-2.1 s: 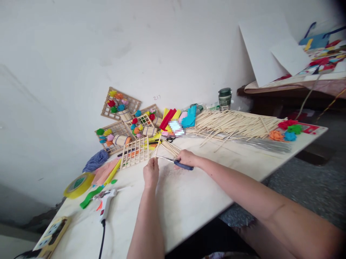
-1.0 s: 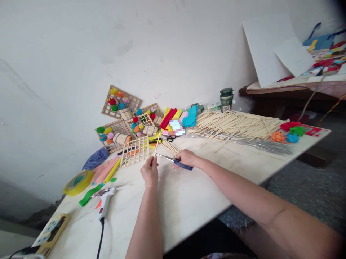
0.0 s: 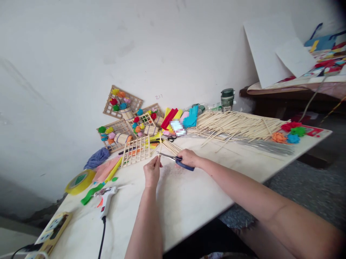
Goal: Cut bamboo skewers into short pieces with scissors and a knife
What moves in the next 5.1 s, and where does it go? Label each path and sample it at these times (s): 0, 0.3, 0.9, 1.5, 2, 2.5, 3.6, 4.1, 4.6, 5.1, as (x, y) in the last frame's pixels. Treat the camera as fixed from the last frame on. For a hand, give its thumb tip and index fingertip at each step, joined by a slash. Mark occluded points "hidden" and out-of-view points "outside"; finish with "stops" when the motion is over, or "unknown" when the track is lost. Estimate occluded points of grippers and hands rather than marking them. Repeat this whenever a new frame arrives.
left hand: (160, 158)/(162, 164) (158, 158)/(160, 164) (156, 157)/(156, 159) (158, 158)/(159, 160) (162, 158)/(163, 161) (158, 158)/(158, 160) (158, 157)/(160, 157) (159, 158)/(161, 158) (161, 158)/(163, 159) (157, 157)/(158, 159)

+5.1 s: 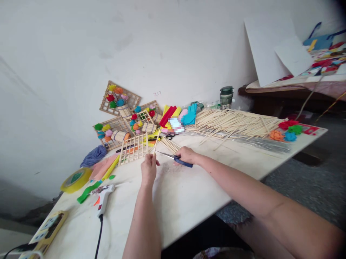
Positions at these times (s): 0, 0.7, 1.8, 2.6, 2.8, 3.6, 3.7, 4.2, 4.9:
bamboo skewer: (155, 148) (156, 148) (156, 149) (159, 149) (162, 150) (156, 149) (155, 149) (155, 148) (158, 148)
left hand: (156, 155)/(156, 157) (158, 156)/(159, 157) (157, 156)/(159, 158) (159, 156)/(161, 159) (161, 156)/(164, 159) (157, 155)/(159, 158) (157, 155)/(159, 158) (158, 154)/(160, 157) (160, 154)/(163, 156)

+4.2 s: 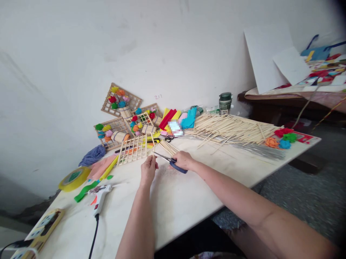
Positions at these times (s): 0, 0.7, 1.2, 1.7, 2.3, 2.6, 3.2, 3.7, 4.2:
blue-handled scissors: (172, 162) (174, 161) (174, 162) (189, 146) (190, 147) stops
bamboo skewer: (154, 150) (157, 150) (153, 151) (152, 151) (157, 158) (160, 161) (165, 168) (163, 173) (165, 171)
left hand: (156, 156)/(158, 159) (158, 157)/(161, 159) (154, 157)/(156, 158) (154, 157)/(156, 157) (158, 159)/(160, 159) (160, 161)/(162, 163) (165, 163)/(160, 171) (163, 165)/(156, 176) (163, 163)/(158, 175)
right hand: (168, 168)/(175, 166) (169, 168)/(176, 165) (169, 169)/(176, 167) (185, 150)/(192, 148) (192, 150)/(195, 146) (183, 146)/(181, 144) (168, 171)/(171, 172) (165, 174)/(169, 180) (164, 169)/(166, 178)

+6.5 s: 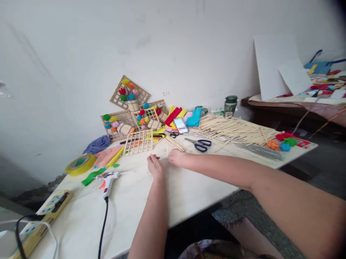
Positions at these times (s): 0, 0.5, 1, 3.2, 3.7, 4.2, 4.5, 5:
bamboo skewer: hidden hidden hidden hidden hidden hidden (162, 139) (170, 145)
left hand: (151, 155)/(155, 157) (151, 155)/(156, 156) (157, 154)/(158, 154) (167, 162)/(166, 163) (168, 162)/(166, 162) (168, 163)/(166, 162) (168, 161)/(165, 161) (166, 153)/(165, 156)

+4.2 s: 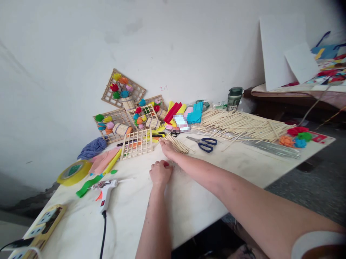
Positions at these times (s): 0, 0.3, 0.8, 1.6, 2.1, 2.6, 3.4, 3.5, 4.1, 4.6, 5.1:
blue-handled scissors: (201, 142) (201, 142) (201, 142) (201, 142) (201, 142) (201, 142) (201, 143) (201, 142) (182, 150) (178, 158) (180, 155)
bamboo skewer: hidden (162, 140) (172, 146) (153, 161) (155, 149) (159, 149) (163, 149) (163, 148) (158, 149) stops
left hand: (170, 167)/(168, 166) (171, 165)/(168, 165) (168, 157)/(167, 159) (145, 154)/(146, 154) (157, 152)/(158, 151) (161, 152)/(163, 152) (165, 153)/(166, 152) (166, 152)/(166, 152) (161, 152)/(162, 151) stops
right hand: (160, 139)/(161, 146) (162, 136)/(163, 143) (178, 134)/(177, 141) (168, 169)/(162, 171) (176, 165)/(173, 163) (204, 125)/(195, 129) (203, 145)/(201, 140) (203, 145)/(201, 139) (186, 151)/(180, 147) (179, 158)/(177, 164) (180, 155)/(180, 158)

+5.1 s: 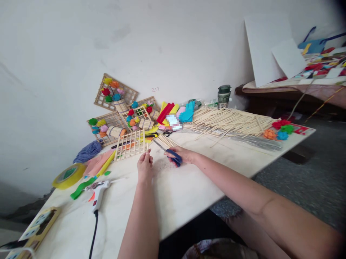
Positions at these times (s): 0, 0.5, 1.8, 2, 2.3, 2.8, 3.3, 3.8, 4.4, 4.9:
bamboo skewer: (148, 147) (149, 147) (156, 147) (156, 147) (157, 149) (156, 150) (155, 150) (157, 150) (158, 150) (154, 150)
left hand: (149, 151)/(151, 150) (150, 151)/(151, 150) (157, 150)/(158, 150) (156, 150)/(158, 150) (156, 149)/(159, 151) (155, 151)/(156, 152) stops
right hand: (167, 153)/(168, 156) (168, 153)/(169, 153) (166, 159)/(168, 156) (166, 159)/(167, 157) (166, 160)/(170, 160) (165, 162)/(171, 162) (166, 159)/(170, 160) (166, 159)/(174, 159) (167, 161)/(176, 162) (165, 162)/(175, 162)

